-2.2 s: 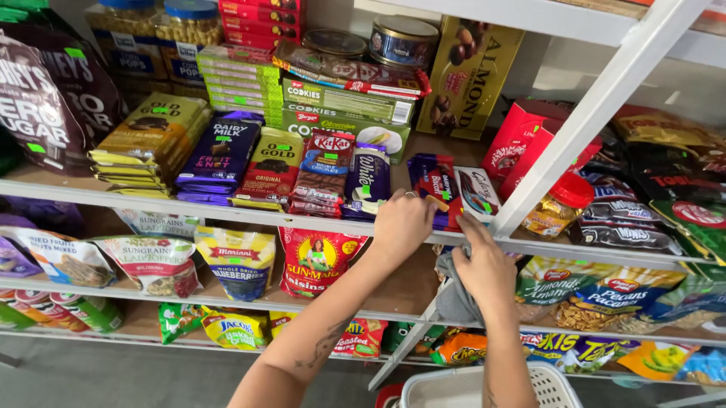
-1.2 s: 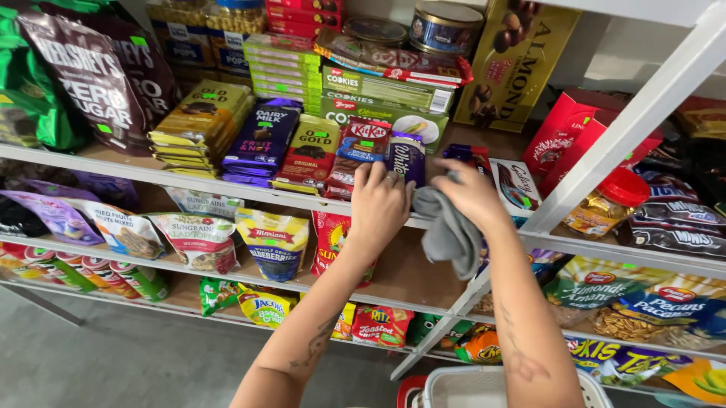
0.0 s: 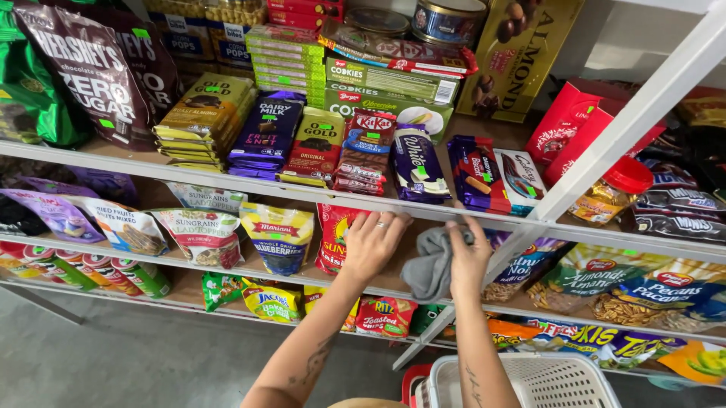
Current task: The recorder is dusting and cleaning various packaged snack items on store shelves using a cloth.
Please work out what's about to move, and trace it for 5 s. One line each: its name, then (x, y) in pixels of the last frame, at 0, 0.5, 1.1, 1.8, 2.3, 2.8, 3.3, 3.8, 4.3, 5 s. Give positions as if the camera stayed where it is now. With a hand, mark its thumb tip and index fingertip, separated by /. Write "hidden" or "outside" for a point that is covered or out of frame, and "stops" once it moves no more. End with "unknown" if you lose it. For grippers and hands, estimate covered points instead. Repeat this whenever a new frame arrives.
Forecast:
grey cleaning cloth: (430, 266) (456, 238) (457, 204) (459, 209) (501, 304) (436, 304) (419, 305) (429, 297) (422, 292) (406, 312)
Cadbury White chocolate bar: (420, 164) (420, 164) (417, 144) (439, 133) (538, 204) (424, 249) (417, 266) (425, 255) (429, 281) (410, 288)
left hand: (409, 222)/(407, 214) (423, 188)/(414, 171) (428, 166)/(415, 134) (435, 169)/(432, 117) (487, 270)/(498, 210) (418, 270)/(402, 242) (413, 278)/(401, 263) (426, 280)/(428, 248) (403, 266)/(439, 278) (407, 283)/(412, 272)
right hand: (441, 224)/(449, 209) (462, 176)/(460, 172) (437, 160)/(435, 146) (440, 161)/(461, 132) (520, 265)/(575, 216) (424, 264)/(435, 253) (421, 270)/(431, 263) (434, 260)/(441, 251) (441, 265)/(452, 251) (414, 291)/(428, 279)

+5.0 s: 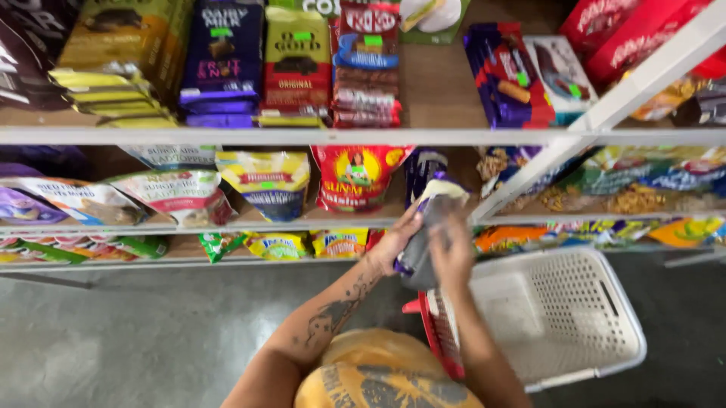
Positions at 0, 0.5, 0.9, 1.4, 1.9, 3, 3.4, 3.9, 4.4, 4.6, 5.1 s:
grey cleaning cloth: (425, 247) (443, 236) (461, 247) (474, 260) (474, 227) (453, 231) (465, 238) (463, 233) (464, 230) (442, 224) (469, 300)
Cadbury White chocolate bar: (427, 221) (429, 240) (433, 244) (460, 235) (445, 227) (434, 235) (441, 226) (436, 241) (433, 243) (426, 253) (460, 222)
left hand: (421, 216)/(423, 200) (423, 198)/(452, 205) (427, 210)/(451, 228) (470, 230)/(432, 177) (419, 202)/(451, 206) (420, 194)/(444, 208) (422, 190)/(427, 180) (426, 186)/(466, 189) (449, 189)/(471, 199) (444, 186)/(468, 200) (457, 197)/(449, 187)
right hand: (431, 224)/(445, 209) (422, 256)/(431, 231) (449, 220)/(461, 188) (471, 218)/(475, 204) (447, 247)/(459, 216) (442, 220)/(442, 192) (467, 226)/(464, 221) (448, 214)/(453, 179) (444, 211)/(453, 175) (413, 249)/(413, 215) (470, 232)/(467, 220)

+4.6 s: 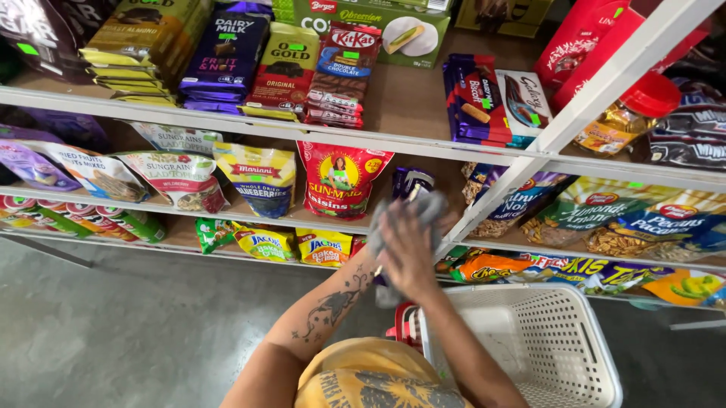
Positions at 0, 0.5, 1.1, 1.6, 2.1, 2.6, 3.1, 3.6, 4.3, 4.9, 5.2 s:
grey cleaning cloth: (406, 227) (422, 302) (432, 209) (434, 201) (424, 209) (410, 258) (423, 220) (428, 296) (454, 197) (442, 214) (448, 207)
Cadbury White chocolate bar: (391, 255) (425, 228) (420, 242) (415, 230) (407, 228) (406, 241) (404, 242) (443, 230) (446, 96) (418, 95) (423, 98)
left hand: (414, 194)/(435, 210) (425, 205)/(422, 197) (428, 238)/(432, 211) (407, 203)/(416, 193) (399, 189)/(412, 197) (405, 202)/(413, 189) (396, 209)/(403, 192) (430, 239)/(402, 190) (429, 106)/(423, 88) (433, 127)/(414, 128) (423, 155)/(419, 120)
right hand: (378, 248)/(380, 215) (429, 236)/(432, 227) (414, 215)/(421, 213) (430, 215)/(426, 212) (406, 238)/(400, 227) (421, 239)/(418, 215) (425, 213)/(436, 185) (443, 278)/(473, 245) (455, 137)/(476, 111) (444, 166)/(446, 136) (445, 168)/(442, 136)

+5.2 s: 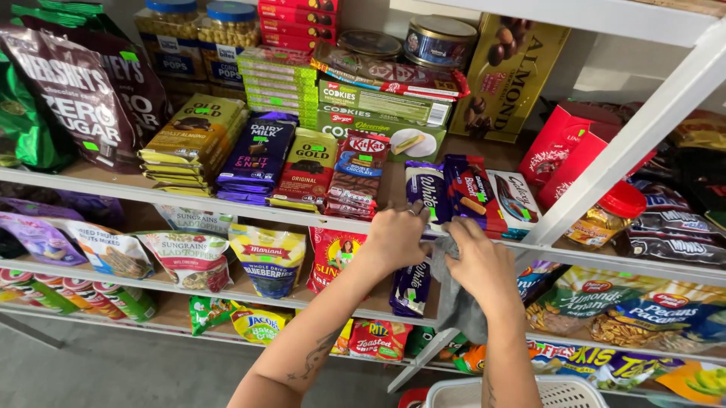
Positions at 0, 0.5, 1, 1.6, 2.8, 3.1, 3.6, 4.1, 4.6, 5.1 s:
grey cleaning cloth: (456, 297) (456, 295) (435, 345) (428, 369) (427, 319) (450, 297) (454, 320) (504, 316) (453, 317) (473, 325)
Cadbury White chocolate bar: (412, 286) (412, 286) (420, 288) (416, 303) (413, 334) (420, 360) (423, 356) (454, 333) (440, 322) (457, 219)
left hand: (430, 245)/(424, 214) (431, 237)/(431, 201) (414, 318)/(414, 298) (409, 286)/(410, 286) (410, 287)/(430, 293) (419, 293)/(440, 322) (436, 271)/(437, 250) (434, 333)/(438, 297) (430, 327)/(442, 313) (452, 233)/(424, 186)
right hand: (451, 259)/(447, 229) (455, 261)/(453, 226) (431, 308)/(440, 301) (424, 325)/(430, 317) (416, 341)/(421, 305) (440, 308)/(451, 280) (436, 330)/(449, 322) (487, 308)/(513, 307) (432, 329)/(437, 313) (473, 276)/(472, 260)

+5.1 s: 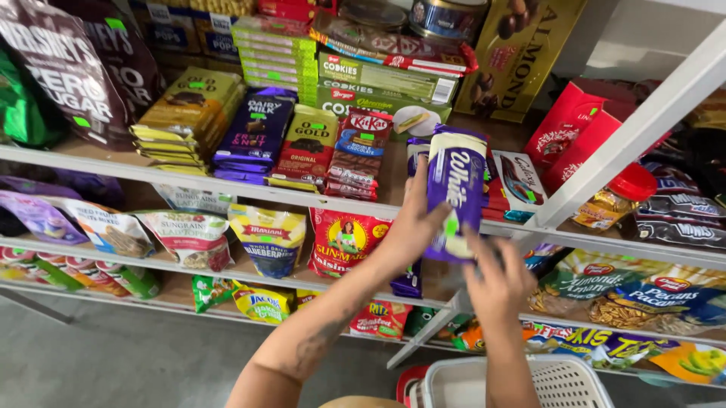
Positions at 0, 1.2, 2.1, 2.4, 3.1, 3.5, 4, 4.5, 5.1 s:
grey cleaning cloth: (467, 297) (475, 254) (482, 249) (480, 249) (427, 314) (408, 302) (422, 306) (432, 280) (386, 312)
Cadbury White chocolate bar: (456, 193) (429, 171) (431, 170) (430, 170) (428, 176) stops
purple Dairy Milk chocolate bar: (407, 278) (407, 278) (407, 278) (407, 278) (407, 278) (408, 261) (416, 270) (416, 289) (427, 286)
left hand: (450, 205)/(423, 157) (433, 180)/(413, 194) (431, 183)/(414, 195) (429, 184)/(413, 195) (408, 289)/(405, 273) (401, 283)/(387, 275) (397, 257)/(412, 270) (410, 275)/(421, 279) (418, 274)/(435, 272)
right hand: (470, 249)/(469, 233) (459, 204)/(460, 208) (464, 195)/(465, 181) (466, 195)/(464, 188) (431, 266)/(437, 273) (409, 281)/(423, 279) (425, 276)/(431, 270) (439, 253)/(453, 231) (376, 325)/(386, 291)

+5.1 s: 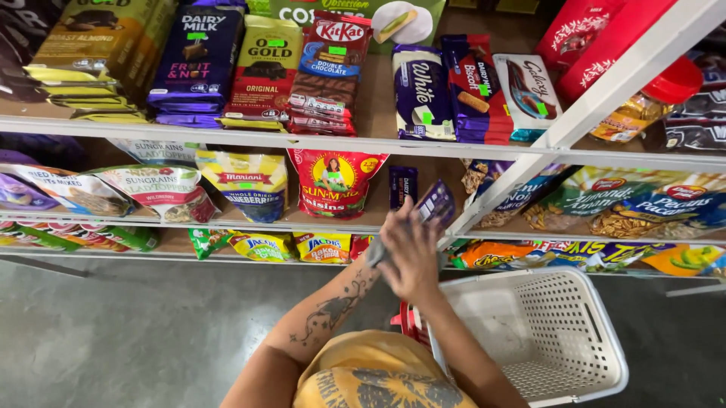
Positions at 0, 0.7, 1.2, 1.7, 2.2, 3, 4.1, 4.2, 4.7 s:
grey cleaning cloth: (383, 249) (428, 255) (450, 214) (425, 192) (433, 199) (452, 259) (460, 175) (462, 177) (478, 169)
Cadbury White chocolate bar: (423, 93) (423, 93) (423, 93) (423, 93) (423, 93) (423, 93) (416, 81) (418, 81) (422, 77)
purple Dairy Milk chocolate bar: (427, 218) (424, 238) (419, 230) (407, 240) (410, 243) (440, 131) (376, 51) (387, 63) (377, 53)
left hand: (417, 204)/(436, 200) (431, 221)/(434, 186) (413, 221)/(411, 198) (402, 216)/(411, 204) (394, 206)/(414, 201) (439, 161)/(395, 93) (391, 86)/(379, 42) (381, 87)/(373, 51) (377, 88)/(368, 54)
right hand: (375, 263)/(381, 228) (423, 216)/(450, 185) (441, 214)/(448, 205) (411, 199)/(414, 176) (429, 203)/(429, 198) (466, 196)/(461, 185) (418, 124)/(417, 122) (417, 123)/(417, 119) (432, 121)/(414, 119)

